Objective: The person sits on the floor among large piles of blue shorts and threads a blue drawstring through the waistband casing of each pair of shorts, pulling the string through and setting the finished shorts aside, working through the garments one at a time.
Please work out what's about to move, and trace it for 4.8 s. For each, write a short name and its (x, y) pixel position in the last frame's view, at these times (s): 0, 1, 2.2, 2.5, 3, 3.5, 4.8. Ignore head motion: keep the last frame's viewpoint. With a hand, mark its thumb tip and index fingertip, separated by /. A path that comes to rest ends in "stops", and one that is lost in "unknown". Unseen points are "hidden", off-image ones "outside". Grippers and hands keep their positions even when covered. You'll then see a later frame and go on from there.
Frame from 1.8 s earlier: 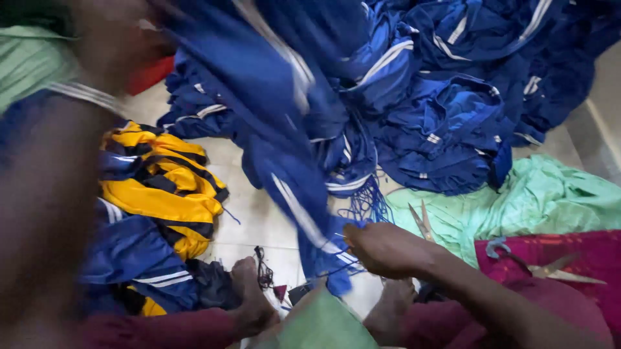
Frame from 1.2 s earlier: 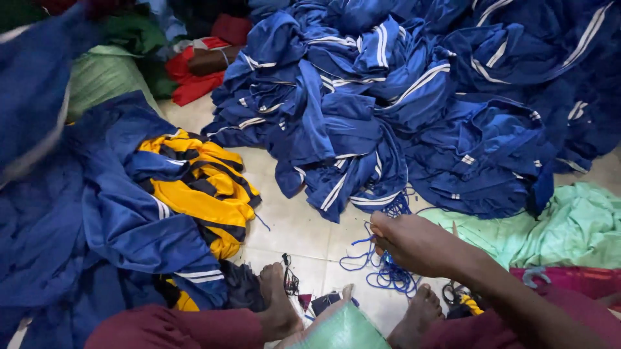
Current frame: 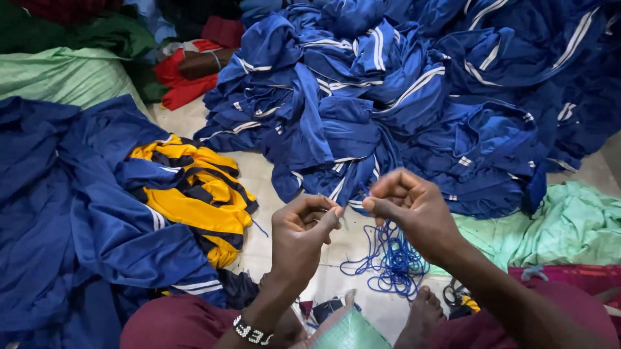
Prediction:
long metal threading needle: (342, 217) (346, 229) (347, 232) (348, 232) (347, 241) (350, 226) (350, 227)
left hand: (340, 214)/(337, 209) (351, 224)/(360, 218) (350, 229)/(357, 229) (351, 231)/(360, 228) (352, 231)/(360, 228) (349, 235)/(356, 223) (345, 237)/(351, 225)
right hand: (366, 207)/(369, 197) (355, 214)/(353, 209) (353, 216)/(347, 202) (355, 215)/(353, 217) (356, 217)/(355, 216) (359, 223)/(355, 217) (359, 225)/(353, 215)

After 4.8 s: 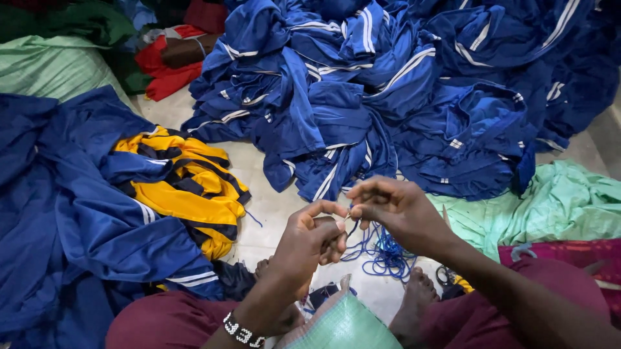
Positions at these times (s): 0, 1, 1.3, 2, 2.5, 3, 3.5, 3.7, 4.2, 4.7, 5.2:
blue shorts with white stripes: (475, 121) (475, 121) (475, 121) (475, 121) (475, 121) (475, 121) (475, 121) (432, 85) (457, 80) (342, 48) (351, 151)
blue drawstring: (378, 248) (375, 251) (373, 251) (374, 250) (381, 227) (389, 255) (355, 226) (371, 234) (367, 218) (414, 254) (448, 254)
long metal threading needle: (345, 217) (344, 216) (343, 217) (343, 220) (337, 223) (368, 203) hidden hidden hidden hidden (449, 82)
left hand: (341, 227)/(347, 216) (339, 218)/(343, 214) (341, 222)/(343, 218) (343, 224)/(344, 220) (339, 223)/(346, 216) (368, 217)/(373, 200) (409, 149)/(415, 145) (425, 127)/(424, 113) (391, 52)/(413, 36) (281, 288)/(279, 281) (275, 145)/(280, 153)
right hand: (355, 215)/(349, 205) (353, 217)/(348, 212) (353, 219)/(351, 215) (351, 218)/(347, 204) (409, 163)/(404, 162) (378, 201)/(380, 229) (339, 299)/(344, 285) (343, 296)/(350, 284) (351, 273)/(360, 268) (404, 144)/(392, 150) (481, 105)/(460, 116)

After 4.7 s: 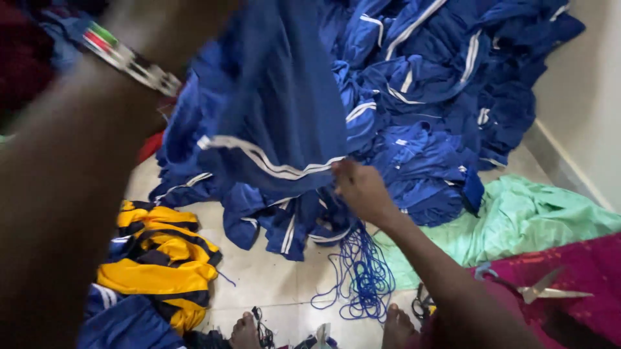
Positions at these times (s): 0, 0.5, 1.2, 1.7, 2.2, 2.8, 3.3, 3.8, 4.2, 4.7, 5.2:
blue shorts with white stripes: (272, 107) (282, 184) (337, 265) (325, 224) (284, 219) (231, 227) (197, 235) (195, 229) (121, 254) (185, 246) (116, 261)
blue drawstring: (359, 271) (381, 267) (373, 296) (366, 321) (370, 275) (372, 274) (354, 281) (350, 275) (345, 271) (368, 274) (348, 277)
long metal threading needle: hidden (359, 123) hidden hidden (345, 169) (350, 174) (312, 197) (344, 147) (298, 185) (341, 164) (291, 197)
left hand: (262, 324)/(259, 317) (242, 187)/(250, 193) (263, 310)/(264, 313) (315, 172)/(310, 174) (321, 216)/(327, 195) (264, 217)/(280, 211) (231, 210)/(235, 193) (182, 221)/(182, 206) (302, 251)/(294, 216) (243, 233)/(249, 220) (291, 236)/(291, 218)
right hand: (337, 175)/(332, 181) (385, 138)/(376, 148) (352, 261)/(349, 244) (383, 206)/(387, 183) (339, 205)/(344, 184) (361, 200)/(363, 187) (306, 228)/(317, 207) (361, 178)/(372, 155) (319, 223)/(324, 195) (355, 197)/(355, 177) (288, 238)/(302, 214)

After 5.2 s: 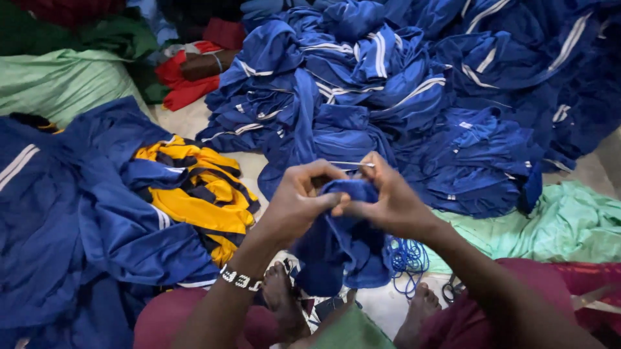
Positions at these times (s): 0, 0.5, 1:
blue shorts with white stripes: (340, 238) (393, 199) (397, 198)
blue drawstring: (406, 260) (390, 271) (404, 271)
long metal threading needle: (349, 164) (421, 103) (435, 96)
left hand: (345, 207)/(349, 187) (345, 216)/(344, 195) (367, 220)/(359, 216)
right hand: (339, 208)/(359, 184) (431, 115)/(452, 121) (443, 116)/(454, 123)

